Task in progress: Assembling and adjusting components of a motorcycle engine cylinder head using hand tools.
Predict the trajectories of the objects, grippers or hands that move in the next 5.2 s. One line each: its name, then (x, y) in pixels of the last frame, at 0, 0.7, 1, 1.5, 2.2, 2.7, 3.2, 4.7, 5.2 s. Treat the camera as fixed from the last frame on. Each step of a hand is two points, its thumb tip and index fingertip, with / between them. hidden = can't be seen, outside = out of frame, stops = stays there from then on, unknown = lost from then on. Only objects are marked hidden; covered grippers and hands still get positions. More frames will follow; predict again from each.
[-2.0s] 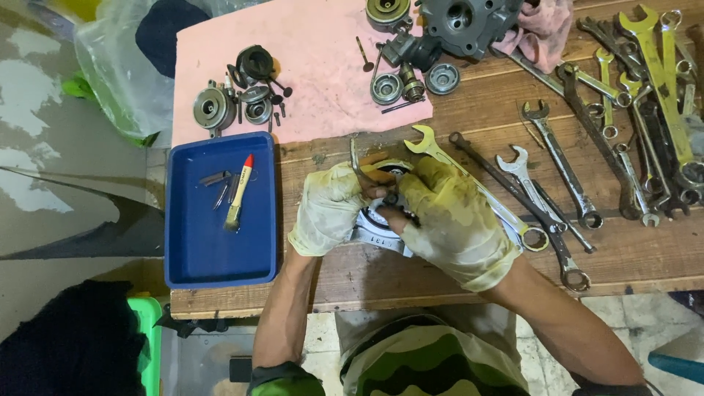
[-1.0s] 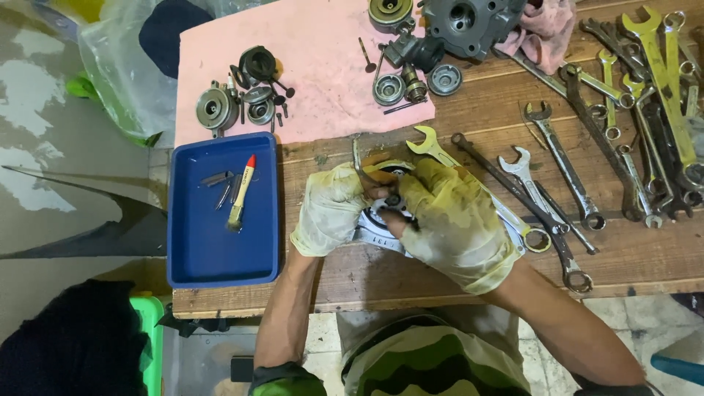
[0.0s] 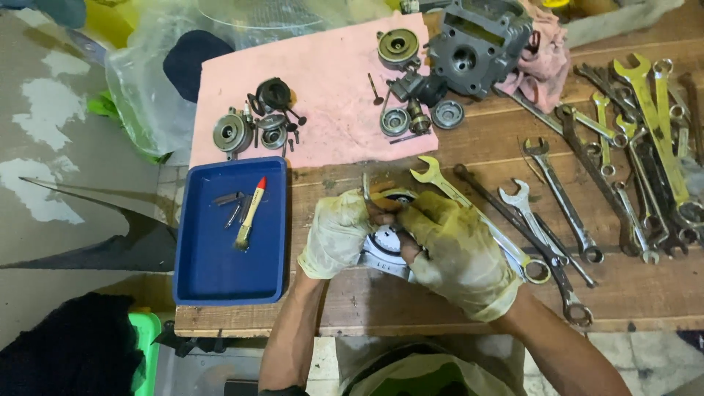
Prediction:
L-shaped hex key: (367, 194) (361, 191) (361, 193) (366, 198) (362, 188) (376, 194) (363, 189) (532, 202) (500, 166)
small dark bolt: hidden hidden hidden (387, 222) (330, 157) (304, 127) (296, 140) stops
left hand: (406, 222)/(397, 216) (388, 219)/(394, 202) (383, 216)/(393, 206) (388, 222)/(393, 209) (386, 217)/(390, 206) (387, 225)/(398, 196) (377, 222)/(384, 201) (381, 211)/(389, 173) (385, 211)/(398, 184)
right hand: (388, 232)/(390, 209) (400, 243)/(395, 208) (411, 256)/(398, 216) (391, 240)/(401, 212) (351, 155)/(352, 140) (303, 135)/(299, 128) (370, 161)/(352, 160) (499, 206)/(492, 211) (437, 217)/(428, 222)

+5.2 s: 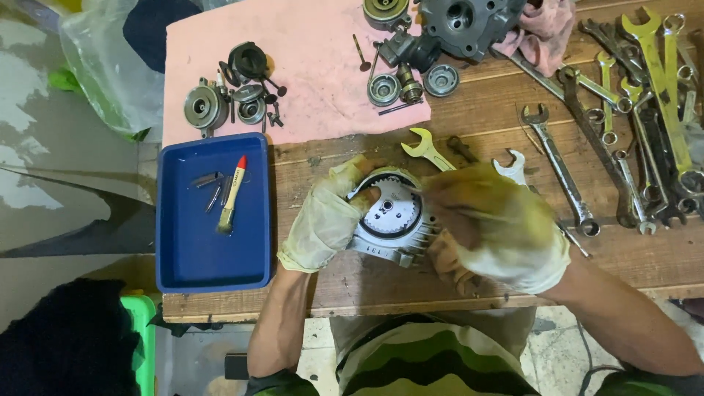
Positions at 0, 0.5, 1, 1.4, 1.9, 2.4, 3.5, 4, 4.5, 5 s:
L-shaped hex key: (510, 147) (477, 108) (475, 147) (474, 168) stops
long dark ring wrench: (468, 154) (468, 154) (468, 154) (506, 191) (596, 241) (468, 217) (497, 235) (555, 223) hidden hidden
left hand: (376, 192)/(390, 162) (376, 192)/(386, 163) (383, 191)/(384, 159) (383, 192)/(384, 159) (365, 199)/(382, 162) (367, 193)/(381, 164) (372, 192)/(382, 162) (390, 219)/(376, 168) (401, 227)/(378, 168) (399, 224)/(379, 172)
right hand: (433, 200)/(424, 206) (477, 130)/(473, 119) (485, 188)/(484, 175) (493, 190)/(497, 179) (567, 182)/(558, 193) (440, 206)/(436, 192) (442, 201)/(422, 207) (532, 229)/(524, 216) (534, 210)/(539, 209) (516, 222)/(522, 214)

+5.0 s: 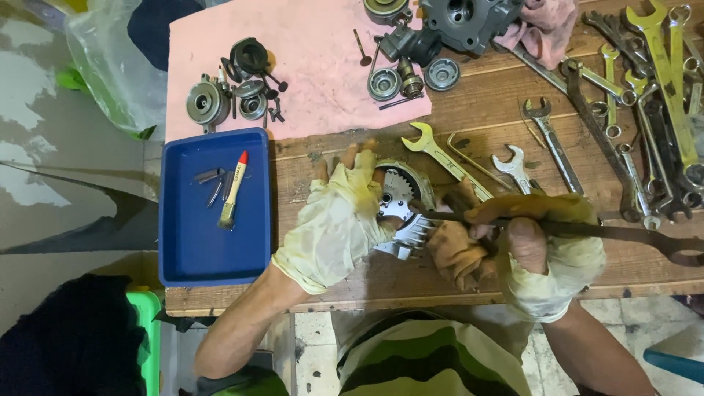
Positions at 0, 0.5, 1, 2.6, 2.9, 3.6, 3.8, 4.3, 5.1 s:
toothed cam sprocket: (393, 197) (393, 199) (382, 200) (172, 42) (186, 38) (206, 58) stops
long dark ring wrench: (556, 229) (557, 225) (543, 220) (573, 238) (614, 288) (605, 278) (581, 252) (521, 173) (521, 170)
left hand: (398, 220)/(378, 168) (388, 193)/(379, 182) (388, 208)/(376, 198) (163, 29)/(157, 32) (136, 25)/(139, 33) (137, 97)/(137, 92) (206, 130)/(189, 120) (361, 254)/(358, 183) (381, 200)/(376, 153)
right hand: (513, 217)/(519, 209) (513, 212)/(513, 201) (505, 215)/(525, 197) (572, 245)/(562, 242) (605, 231)/(594, 242) (648, 290)/(625, 306) (623, 253)/(578, 274) (518, 167)/(508, 169) (537, 188)/(505, 168)

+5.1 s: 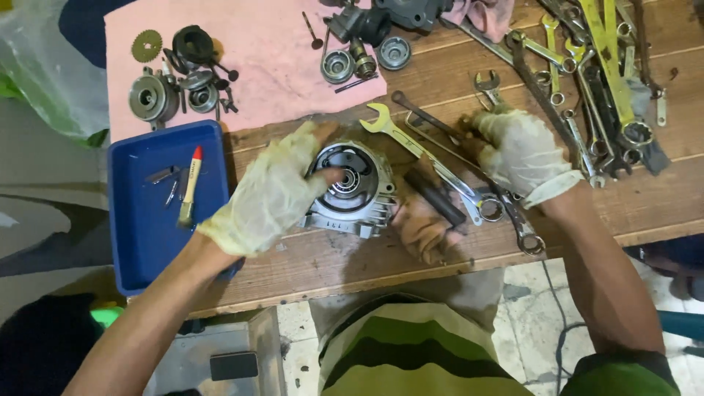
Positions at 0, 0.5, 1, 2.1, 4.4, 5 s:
L-shaped hex key: (438, 144) (438, 144) (438, 144) (438, 108) (376, 174) (392, 154)
large silver combination wrench: (504, 196) (501, 184) (501, 173) (535, 148) stops
left hand: (342, 171)/(333, 125) (387, 136)/(386, 110) (386, 139)/(386, 112) (345, 142)/(355, 128) (358, 155)/(369, 137) (356, 152)/(367, 135)
right hand: (493, 150)/(462, 133) (515, 197)/(513, 178) (530, 211)/(520, 189) (471, 152)/(463, 136) (406, 238)/(397, 202) (475, 127)/(451, 140)

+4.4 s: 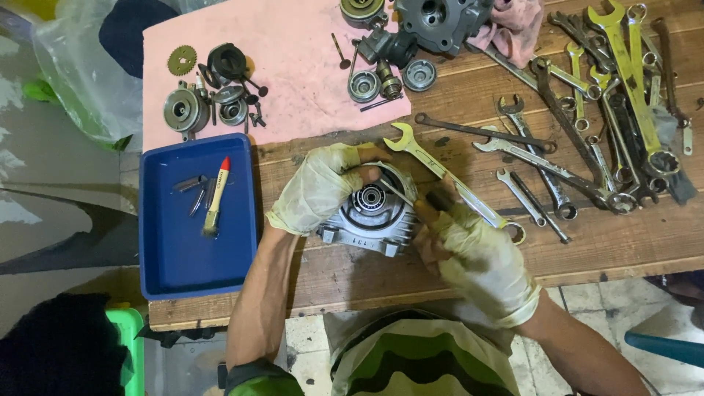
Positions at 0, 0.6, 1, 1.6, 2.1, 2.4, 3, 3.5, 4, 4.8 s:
L-shaped hex key: (398, 192) (417, 173) (437, 141) (410, 160) (431, 125) (441, 146) (410, 147) (394, 160) (381, 159) hidden
right hand: (426, 257)/(418, 221) (503, 155)/(480, 167) (449, 119)/(537, 100) (439, 160)/(424, 132) (443, 147)/(441, 137) (415, 160)/(408, 156) (391, 164)/(381, 148) (392, 185)/(394, 154) (387, 170)/(393, 177) (424, 197)/(377, 175)

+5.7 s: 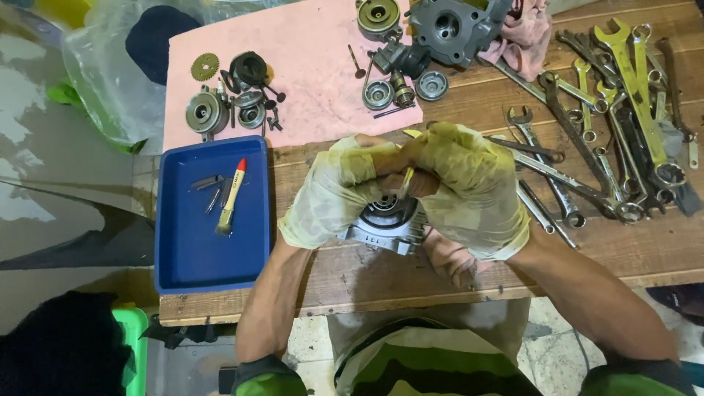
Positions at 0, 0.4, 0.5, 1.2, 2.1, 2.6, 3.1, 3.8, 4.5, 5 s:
L-shaped hex key: (406, 183) (416, 152) (406, 143) (410, 166) (399, 155) (400, 153) (391, 160) (376, 166) (408, 162) (393, 174)
left hand: (405, 185)/(409, 149) (401, 170)/(401, 160) (402, 173)/(404, 160) (400, 180)/(396, 153) (394, 178)/(392, 163) (406, 177)/(404, 156) (401, 177)/(398, 148) (401, 181)/(405, 164) (395, 176)/(395, 161) (384, 175)/(395, 150)
right hand: (393, 176)/(398, 158) (381, 185)/(397, 166) (384, 174)/(387, 161) (406, 183)/(388, 157) (383, 181)/(384, 153) (389, 172)/(387, 145) (378, 189)/(378, 140) (375, 192)/(394, 104) (387, 194)/(397, 101) (389, 184)/(399, 111)

